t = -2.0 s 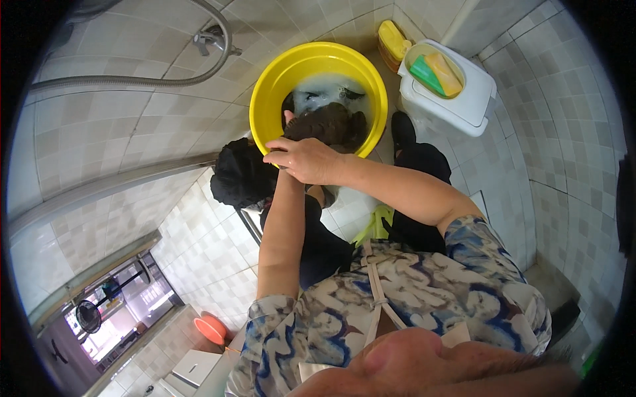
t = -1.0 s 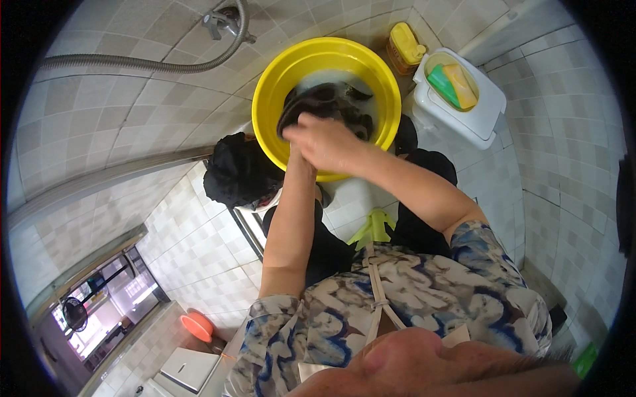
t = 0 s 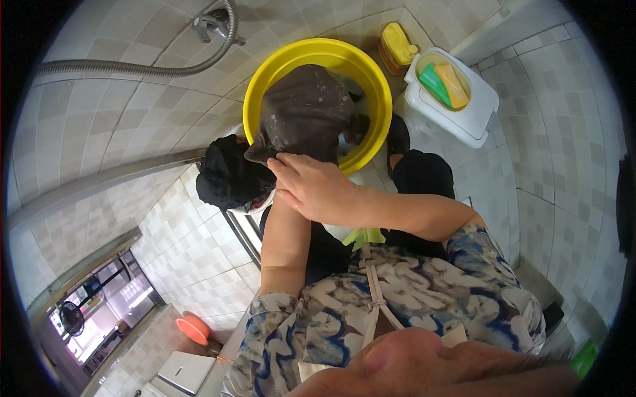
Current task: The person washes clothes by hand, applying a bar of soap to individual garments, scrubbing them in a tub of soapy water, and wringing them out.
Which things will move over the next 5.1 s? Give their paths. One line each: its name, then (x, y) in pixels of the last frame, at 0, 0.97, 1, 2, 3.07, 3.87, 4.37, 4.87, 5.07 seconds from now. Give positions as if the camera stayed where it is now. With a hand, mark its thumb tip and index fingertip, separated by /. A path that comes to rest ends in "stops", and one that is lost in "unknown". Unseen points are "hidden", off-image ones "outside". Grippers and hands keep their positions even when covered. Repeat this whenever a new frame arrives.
brown garment with ribbed cuff: (303, 112) (310, 112) (310, 112) (320, 116) (338, 94) (270, 118) (279, 117) (320, 83) (316, 87)
yellow soap bar: (451, 84) (444, 67) (444, 66) (428, 66) (438, 83) stops
left hand: (288, 117)/(300, 103) (296, 95)/(312, 81) (296, 94)/(311, 80) (308, 94)/(326, 80) (303, 116)/(315, 111) (263, 122)/(275, 107) (272, 104)/(285, 96) (320, 119)/(301, 112) (282, 113)/(276, 110)
right hand: (285, 189)/(277, 160) (453, 84)/(447, 56) (455, 83)/(450, 55) (430, 71)/(432, 50) (377, 33)/(369, 31) (261, 149)/(260, 126) (273, 146)/(279, 136) (331, 40)/(320, 43) (353, 28)/(345, 30)

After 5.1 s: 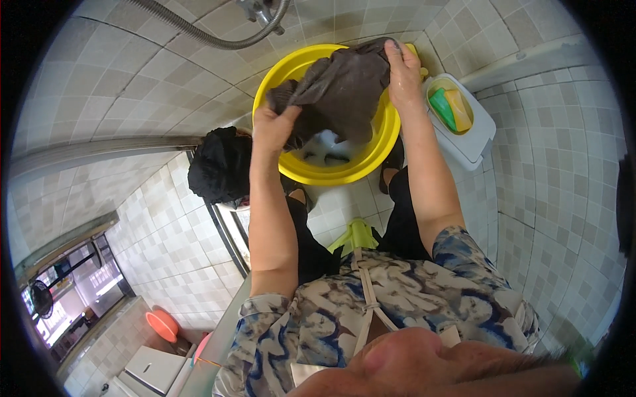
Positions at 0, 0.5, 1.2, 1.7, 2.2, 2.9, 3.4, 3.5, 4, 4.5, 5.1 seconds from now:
brown garment with ribbed cuff: (338, 91) (315, 97) (317, 107) (331, 117) (347, 94) (309, 101) (313, 98) (325, 98) (330, 111) (327, 125) (314, 111)
left hand: (297, 111)/(290, 107) (259, 89)/(276, 83) (283, 101)/(301, 94) (314, 90)/(324, 91) (335, 96)/(333, 90) (259, 90)/(276, 74) (267, 90)/(281, 80) (280, 88)/(296, 81) (280, 99)/(302, 92) (305, 103)/(319, 99) (271, 96)/(287, 84)
right hand: (387, 43)/(377, 43) (377, 46)/(372, 44) (291, 127)/(300, 130) (328, 74)/(325, 78) (356, 55)/(344, 60) (335, 85)/(332, 74) (349, 62)/(339, 62) (335, 70)/(331, 69) (285, 142)/(291, 128) (317, 86)/(322, 85) (318, 82)/(307, 88)

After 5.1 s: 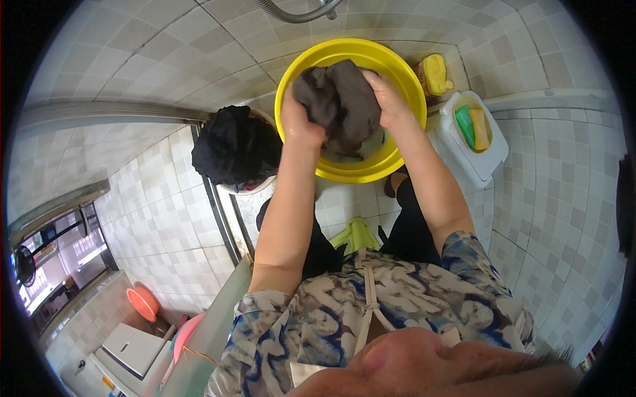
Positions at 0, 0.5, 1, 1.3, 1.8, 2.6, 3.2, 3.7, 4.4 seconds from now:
brown garment with ribbed cuff: (341, 104) (336, 109) (343, 110) (335, 117) (342, 120) (376, 100) (352, 110) (325, 115) (398, 87)
left hand: (297, 81)/(316, 72) (321, 95)/(336, 90) (338, 109)/(327, 103) (378, 112)/(364, 99) (366, 113)/(358, 103) (365, 106)/(354, 106) (376, 96)/(357, 91) (375, 107)/(339, 74) (388, 99)/(366, 78)
right hand: (351, 75)/(337, 79) (338, 98)/(344, 96) (348, 107)/(349, 91) (343, 136)/(339, 115) (344, 133)/(346, 122) (385, 94)/(396, 94) (351, 125)/(347, 107) (368, 81)/(361, 79) (452, 78)/(442, 66)

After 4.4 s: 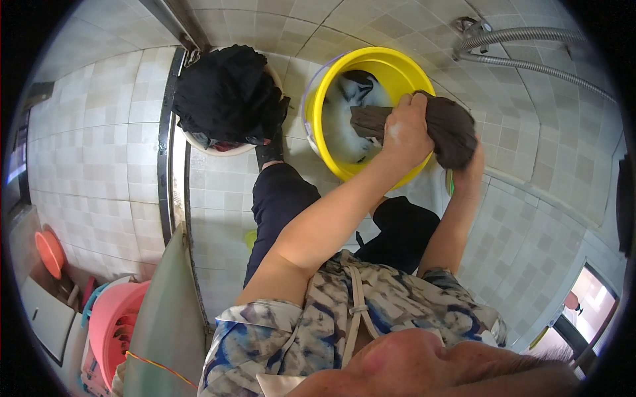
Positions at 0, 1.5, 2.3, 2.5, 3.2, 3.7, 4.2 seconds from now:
brown garment with ribbed cuff: (437, 127) (223, 88) (232, 83) (225, 85) (238, 86) (217, 85) (218, 89)
left hand: (435, 135)/(429, 110) (196, 103)/(182, 94) (222, 93)/(202, 74) (216, 104)/(196, 84) (231, 110)/(211, 84) (199, 113)/(201, 89) (227, 127)/(212, 98)
right hand: (475, 141)/(468, 127) (243, 119)/(227, 81) (240, 135)/(220, 120) (233, 136)/(214, 127) (270, 137)/(265, 116) (225, 112)/(218, 77) (236, 115)/(233, 87)

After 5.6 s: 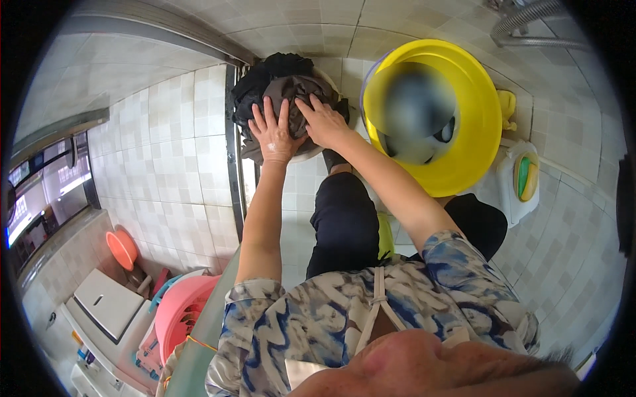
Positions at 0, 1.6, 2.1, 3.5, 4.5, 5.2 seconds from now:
brown garment with ribbed cuff: (288, 104) (295, 141) (283, 56) (278, 92) stops
black garment with white lettering: hidden hidden hidden hidden (427, 106) (469, 103)
left hand: (304, 136)/(285, 99) (320, 172)/(298, 157) (209, 144)/(223, 117) (413, 108)/(417, 91) (392, 99)/(403, 102) (398, 67)/(409, 68)
right hand: (309, 126)/(298, 97) (316, 146)/(305, 127) (367, 47)/(343, 18) (430, 101)/(438, 87) (407, 91)/(414, 98) (481, 75)/(476, 67)

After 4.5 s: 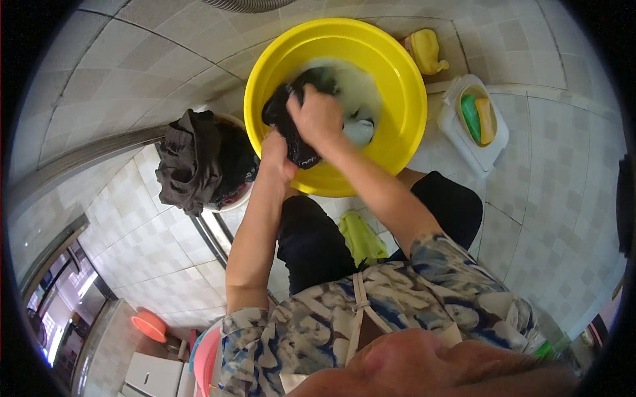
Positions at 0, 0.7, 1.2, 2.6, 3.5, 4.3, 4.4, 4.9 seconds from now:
black garment with white lettering: (295, 117) (321, 108) (398, 146) (272, 152) (323, 181) stops
black and grey-blue garment: (359, 129) (359, 129) hidden hidden (380, 89) (321, 76) (315, 79) (325, 83)
left hand: (274, 121)/(288, 116) (248, 97)/(264, 87) (291, 103)/(275, 87) (304, 133)/(285, 134) (344, 126)/(319, 115) (340, 102)/(326, 78) (339, 100)/(324, 78) (296, 89)/(259, 72)
right hand: (281, 106)/(296, 106) (329, 47)/(327, 38) (409, 68)/(392, 53) (341, 97)/(344, 92) (407, 63)/(401, 56) (338, 93)/(322, 68) (336, 92)/(321, 73) (379, 56)/(355, 39)

